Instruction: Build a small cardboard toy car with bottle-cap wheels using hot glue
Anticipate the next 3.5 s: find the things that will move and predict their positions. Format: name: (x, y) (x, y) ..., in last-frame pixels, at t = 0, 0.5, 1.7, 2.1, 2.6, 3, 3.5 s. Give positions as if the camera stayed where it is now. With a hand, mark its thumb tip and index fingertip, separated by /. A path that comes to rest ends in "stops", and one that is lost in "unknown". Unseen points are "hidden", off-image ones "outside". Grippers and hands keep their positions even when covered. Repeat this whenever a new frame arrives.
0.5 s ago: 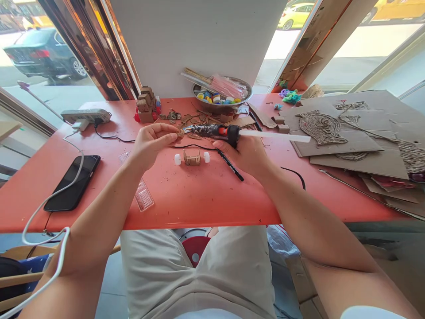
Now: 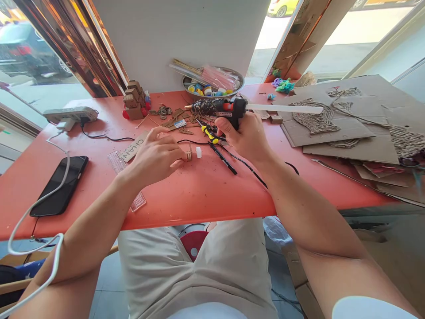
black hot glue gun: (221, 108) (226, 105) (224, 106) (225, 105) (227, 104) (244, 92) (263, 125)
left hand: (180, 155)/(184, 162) (181, 154)/(181, 160) (176, 153)/(182, 155) (176, 154)/(179, 156) (178, 153)/(182, 158) (177, 154)/(186, 160) (178, 147)/(182, 152)
right hand: (206, 117)/(219, 132) (210, 111)/(218, 127) (211, 113)/(223, 132) (211, 111)/(223, 131) (215, 109)/(224, 128) (230, 98)/(233, 118) (260, 137)/(256, 129)

